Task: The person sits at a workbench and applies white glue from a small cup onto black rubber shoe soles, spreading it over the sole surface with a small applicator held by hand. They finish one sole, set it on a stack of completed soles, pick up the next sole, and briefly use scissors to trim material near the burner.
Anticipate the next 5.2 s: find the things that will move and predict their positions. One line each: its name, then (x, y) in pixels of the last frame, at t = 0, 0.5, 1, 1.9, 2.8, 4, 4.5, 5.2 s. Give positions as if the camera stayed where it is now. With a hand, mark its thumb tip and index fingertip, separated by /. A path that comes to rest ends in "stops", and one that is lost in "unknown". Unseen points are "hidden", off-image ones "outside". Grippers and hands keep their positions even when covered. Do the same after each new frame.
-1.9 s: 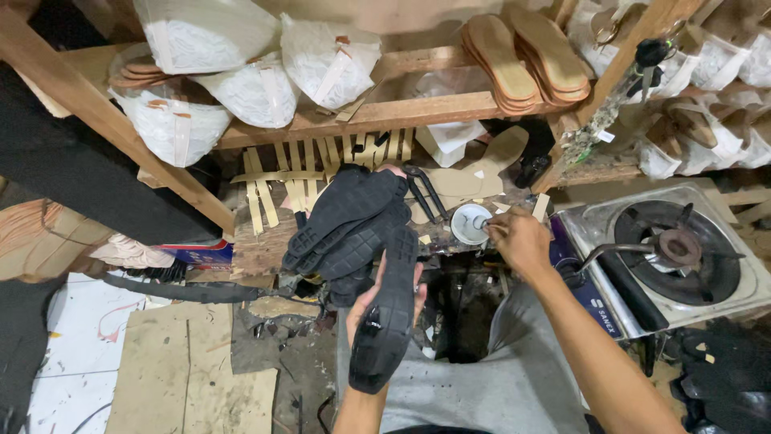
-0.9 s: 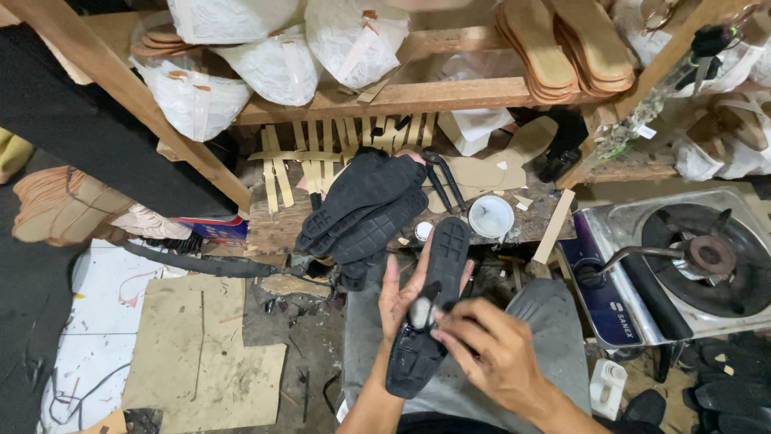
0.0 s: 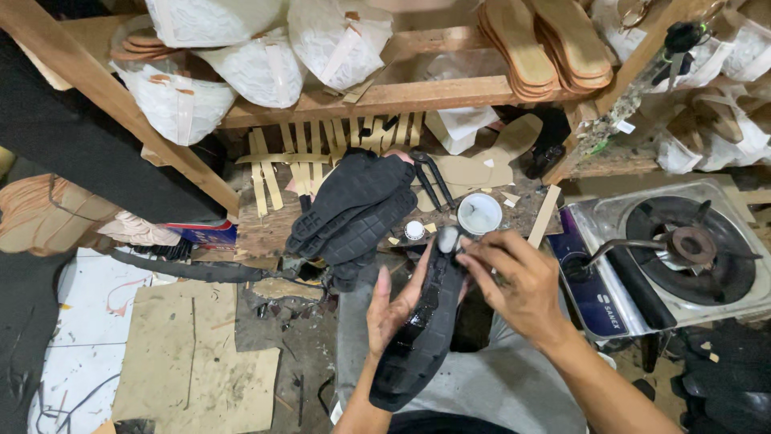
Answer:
black rubber shoe sole: (423, 322) (422, 320) (410, 316) (401, 303) (418, 277) (422, 289) (422, 308) (418, 296)
small glue applicator brush: (463, 246) (461, 240) (470, 253) (470, 289) (463, 283) (449, 286) (472, 244) (445, 294)
left hand: (379, 266)/(442, 243) (377, 268)/(438, 241) (362, 270)/(423, 239) (374, 270)/(411, 252) (388, 277)/(417, 227) (394, 288)/(420, 256) (391, 314)/(426, 257) (395, 293)/(417, 240)
right hand: (459, 269)/(463, 255) (466, 255)/(469, 240) (470, 260)/(473, 244) (473, 307)/(472, 292) (462, 300)/(466, 289) (450, 306)/(454, 294) (471, 261)/(474, 249) (442, 309)/(446, 297)

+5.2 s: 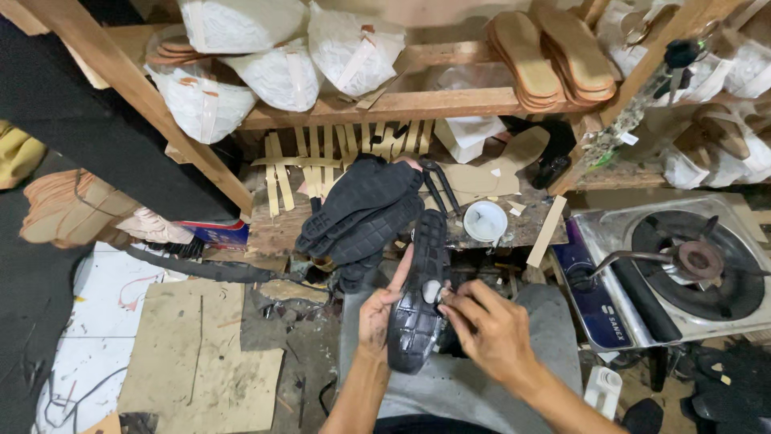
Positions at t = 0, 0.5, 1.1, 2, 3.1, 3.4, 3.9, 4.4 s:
black rubber shoe sole: (419, 295) (422, 284) (583, 394) hidden hidden hidden hidden hidden
black rubber shoe sole: (359, 199) (359, 199) (359, 199) hidden (386, 334) (429, 283) (432, 275) (433, 269)
small glue applicator brush: (446, 294) (458, 351) (641, 411) (741, 392) (495, 219) (455, 279) (441, 291) (434, 301)
left hand: (397, 291)/(420, 242) (405, 269)/(418, 228) (395, 259)/(403, 221) unknown
right hand: (442, 310)/(446, 298) (440, 357)/(451, 310) (622, 392)/(605, 387) (735, 384)/(717, 373) (479, 213)/(486, 207) (452, 281)/(455, 263) (440, 305)/(441, 290) (437, 323)/(438, 306)

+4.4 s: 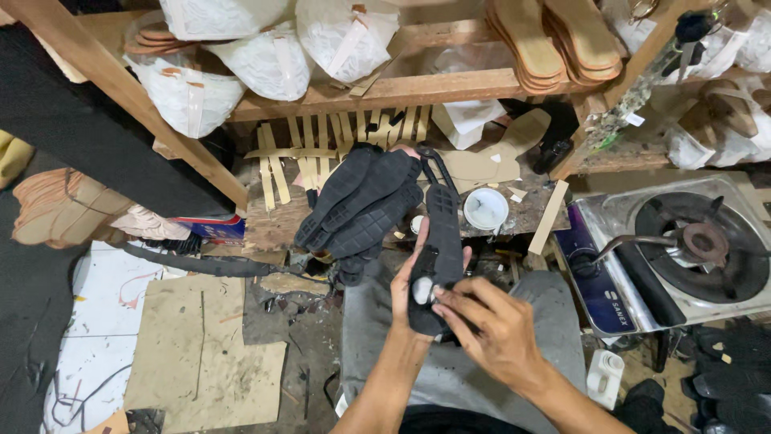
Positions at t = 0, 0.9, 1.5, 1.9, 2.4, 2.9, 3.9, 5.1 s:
black rubber shoe sole: (436, 262) (423, 256) (405, 281) (403, 316) (426, 302) (420, 314) (421, 322) (399, 297)
small glue applicator brush: (438, 294) (456, 297) (514, 211) (502, 217) (429, 313) (445, 280) (469, 237) (470, 288)
left hand: (416, 245)/(425, 208) (400, 242)/(419, 208) (388, 255)/(402, 224) (379, 270)/(411, 244) (379, 259)/(431, 228) (373, 264)/(436, 238) (363, 273)/(432, 246) (369, 266)/(410, 248)
right hand: (442, 317)/(443, 299) (455, 315)/(458, 303) (503, 210)/(509, 198) (486, 210)/(490, 202) (440, 319)/(443, 307) (452, 297)/(453, 284) (471, 259)/(475, 247) (473, 303)/(475, 293)

